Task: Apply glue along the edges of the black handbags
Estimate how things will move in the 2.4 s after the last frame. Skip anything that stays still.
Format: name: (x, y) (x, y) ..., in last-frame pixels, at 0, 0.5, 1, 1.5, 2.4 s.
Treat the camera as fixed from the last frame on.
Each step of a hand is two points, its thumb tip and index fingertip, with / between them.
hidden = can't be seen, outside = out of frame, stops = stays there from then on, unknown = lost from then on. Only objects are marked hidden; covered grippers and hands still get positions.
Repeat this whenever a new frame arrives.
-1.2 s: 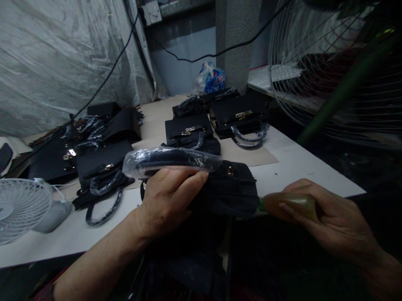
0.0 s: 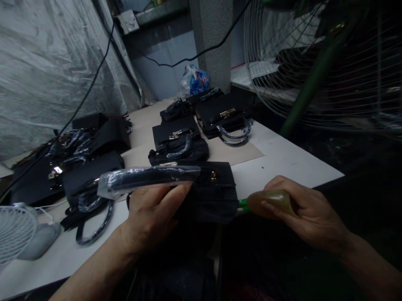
black handbag with plastic-wrapped handles: (183, 227) (179, 234) stops
amber glue bottle with green nozzle: (268, 204) (268, 207) (273, 208) (278, 198) (276, 217)
left hand: (176, 196)/(193, 187) (180, 193)/(192, 187) (185, 194)/(193, 189) (185, 187)/(196, 181) (185, 188)/(197, 181)
right hand: (263, 201)/(267, 203) (264, 205)/(265, 205) (268, 207)/(271, 205) (269, 198)/(274, 190) (275, 216)/(278, 216)

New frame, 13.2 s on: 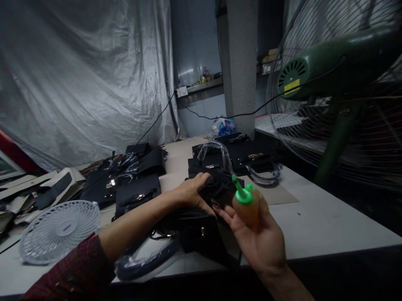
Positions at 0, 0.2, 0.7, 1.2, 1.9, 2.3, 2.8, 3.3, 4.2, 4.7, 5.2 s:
black handbag with plastic-wrapped handles: (202, 224) (202, 224) (204, 218) (216, 220) (221, 236) (221, 244) (220, 249) (221, 252) (220, 251) (221, 252) (223, 253)
amber glue bottle with green nozzle: (247, 207) (240, 205) (292, 219) (333, 231) (399, 250) (369, 239) (343, 230) (342, 230) (336, 234) (333, 230) (345, 233)
left hand: (214, 217)/(213, 183) (214, 220)/(213, 184) (201, 185)/(205, 179) (217, 184)/(228, 184) (245, 203)/(252, 192) (251, 208)/(249, 207) (254, 212)/(253, 212) stops
right hand: (259, 196)/(245, 191) (251, 189)/(237, 186) (304, 203)/(278, 198) unknown

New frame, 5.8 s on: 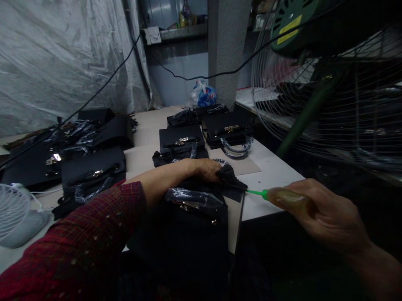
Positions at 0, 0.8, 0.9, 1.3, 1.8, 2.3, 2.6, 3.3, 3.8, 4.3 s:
amber glue bottle with green nozzle: (287, 200) (287, 205) (290, 216) (290, 217) (289, 217) (291, 220) (292, 214) (299, 257) (298, 260) (295, 276)
right hand: (286, 200)/(287, 196) (285, 206)/(289, 206) (285, 210)/(287, 209) (283, 210)/(287, 209) (285, 219)/(287, 215) (288, 225)/(289, 218) (286, 216)/(290, 211) (293, 251)/(290, 241) (296, 254)/(290, 246) (298, 277)/(289, 271)

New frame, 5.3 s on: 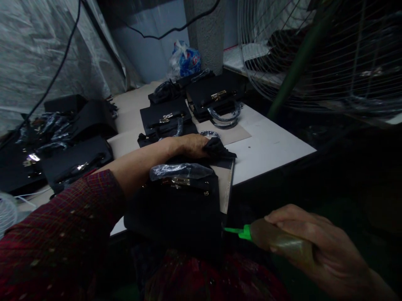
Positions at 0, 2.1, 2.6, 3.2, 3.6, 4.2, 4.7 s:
black handbag with plastic-wrapped handles: (181, 197) (164, 177) (169, 177) stops
amber glue bottle with green nozzle: (278, 241) hidden (251, 156) (249, 153) (249, 154) (250, 162) (248, 157)
left hand: (209, 158)/(210, 157) (159, 158)/(174, 138) (169, 152)/(181, 137) (172, 153)/(181, 138) (172, 153)/(182, 138) (169, 155)/(179, 140) (167, 155)/(180, 138)

